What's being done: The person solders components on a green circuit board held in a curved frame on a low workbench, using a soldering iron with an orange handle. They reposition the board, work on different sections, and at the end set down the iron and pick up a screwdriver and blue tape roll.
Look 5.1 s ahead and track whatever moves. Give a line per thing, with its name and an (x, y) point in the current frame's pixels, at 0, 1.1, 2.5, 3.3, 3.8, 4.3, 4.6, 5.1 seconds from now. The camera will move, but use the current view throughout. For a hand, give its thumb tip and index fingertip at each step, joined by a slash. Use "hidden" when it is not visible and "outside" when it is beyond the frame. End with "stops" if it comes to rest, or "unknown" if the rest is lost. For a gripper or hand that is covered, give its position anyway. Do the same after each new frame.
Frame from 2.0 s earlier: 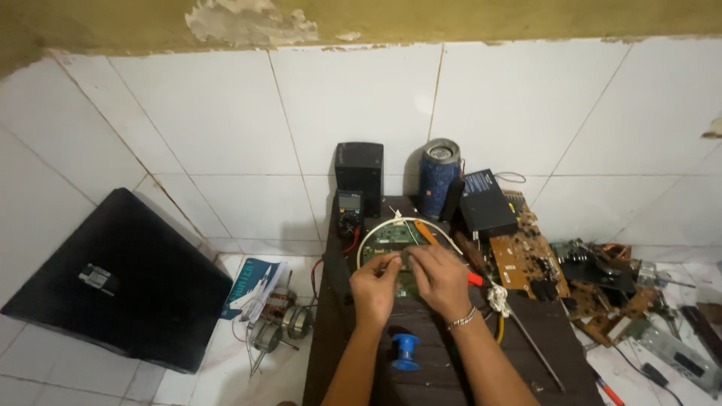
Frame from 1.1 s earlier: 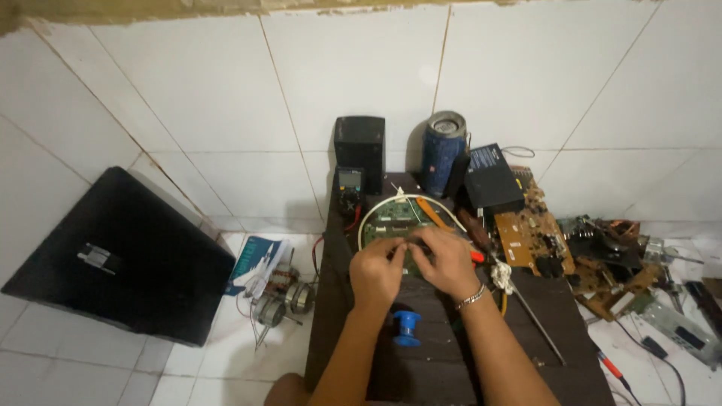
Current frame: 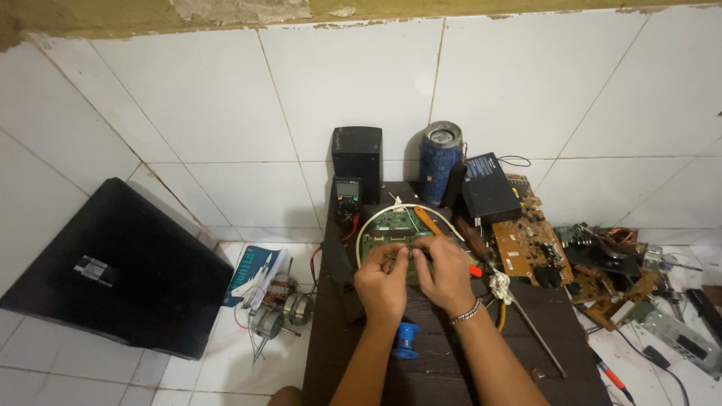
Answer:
left hand: (404, 253)/(401, 247) (410, 251)/(408, 247) (401, 251)/(400, 247) (391, 241)/(398, 238) (408, 247)/(408, 241) (406, 248)/(409, 250) (407, 251)/(405, 252) (400, 248)/(400, 249)
right hand: (416, 251)/(415, 245) (428, 237)/(427, 232) (410, 250)/(410, 248) (432, 233)/(436, 225) (415, 249)/(414, 238) (417, 252)/(412, 242) (412, 255)/(408, 244) (414, 246)/(424, 237)

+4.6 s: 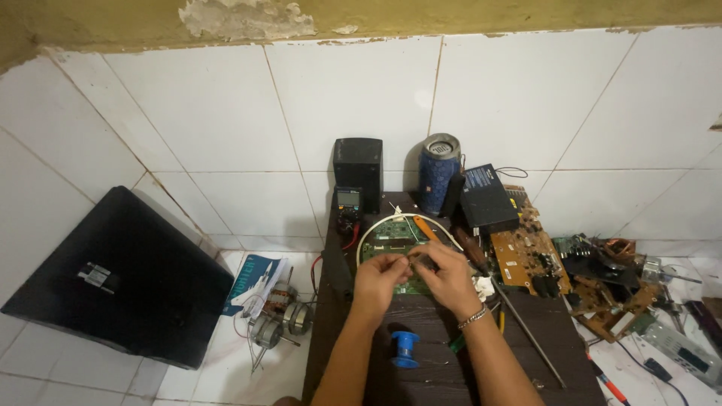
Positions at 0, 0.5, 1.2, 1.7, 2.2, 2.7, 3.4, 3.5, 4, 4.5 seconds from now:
blue solder spool: (404, 350) (404, 350) (404, 350) (404, 350) (404, 350) (404, 350) (404, 350) (404, 350) (404, 352) (406, 262)
thin wire: (408, 258) (407, 254) (407, 248) (405, 249) (403, 252) (384, 263) (412, 282) (411, 285) (372, 283) hidden
left hand: (407, 259)/(406, 260) (400, 256)/(400, 257) (395, 250)/(397, 249) (393, 252)/(393, 249) (392, 251)/(394, 251) (384, 266)/(387, 268) (409, 284)/(412, 285) (410, 289)/(410, 291) (370, 289)/(370, 288) (376, 293)/(375, 292)
right hand: (412, 262)/(408, 252) (414, 254)/(424, 245) (414, 253)/(414, 250) (412, 255)/(412, 250) (410, 255)/(410, 251) (446, 245)/(458, 216) (413, 288)/(412, 281) (414, 289)/(412, 285) (402, 345)/(408, 334) (397, 277)/(404, 252)

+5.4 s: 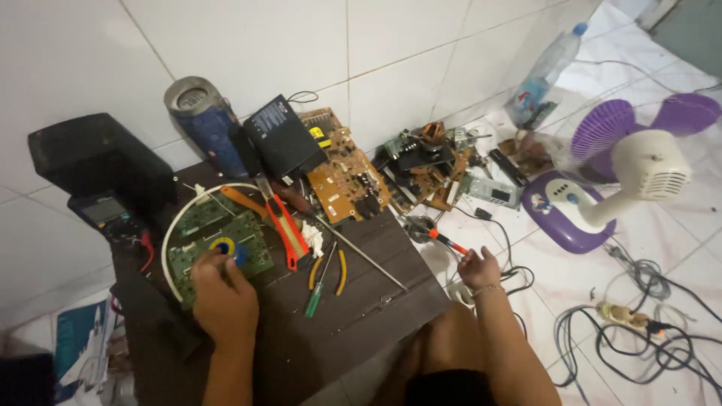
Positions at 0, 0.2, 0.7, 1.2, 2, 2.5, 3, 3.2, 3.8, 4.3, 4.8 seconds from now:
orange-handled soldering iron: (448, 241) (440, 238) (476, 224) (291, 207) (211, 222) (263, 215) (285, 219) (283, 228) (282, 231) (282, 230) (276, 233)
blue solder spool: (229, 251) (225, 255) (215, 262) (241, 236) (219, 246) (226, 234) stops
left hand: (228, 262)/(224, 257) (229, 266)/(222, 255) (196, 276)/(201, 268) (211, 257)/(219, 253) (201, 278)/(209, 277) (185, 285)/(185, 285) (199, 285)/(194, 286) stops
right hand: (483, 247)/(473, 250) (465, 238)/(450, 242) (480, 235)/(473, 235) (279, 252)/(274, 214) (229, 254)/(184, 239) (254, 220)/(243, 204) (286, 212)/(276, 209) (283, 218)/(278, 221) (280, 222)/(274, 228) (280, 219)/(274, 227) (273, 225)/(265, 230)

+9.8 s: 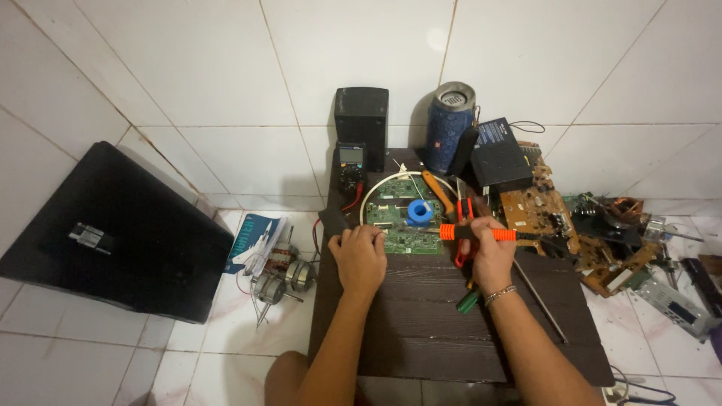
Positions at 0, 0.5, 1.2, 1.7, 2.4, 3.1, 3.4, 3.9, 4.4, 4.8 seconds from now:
orange-handled soldering iron: (467, 232) (465, 232) (464, 231) (465, 231) (540, 230) (710, 287) (584, 219) (413, 206) (435, 204) (445, 204)
left hand: (381, 235)/(379, 236) (379, 237)/(378, 237) (381, 236)/(378, 234) (380, 235)/(377, 235) (372, 234)/(372, 230) (375, 232)/(371, 226) (376, 228)/(370, 227) (356, 218)/(353, 219) (374, 216)/(371, 218) (400, 227)/(400, 224)
right hand: (473, 224)/(466, 228) (473, 220)/(463, 228) (471, 221)/(465, 227) (471, 223)/(469, 228) (563, 223)/(547, 224) (712, 283)/(712, 280) (575, 218)/(587, 204) (412, 224)/(401, 203) (420, 217)/(419, 199) (429, 210)/(433, 198)

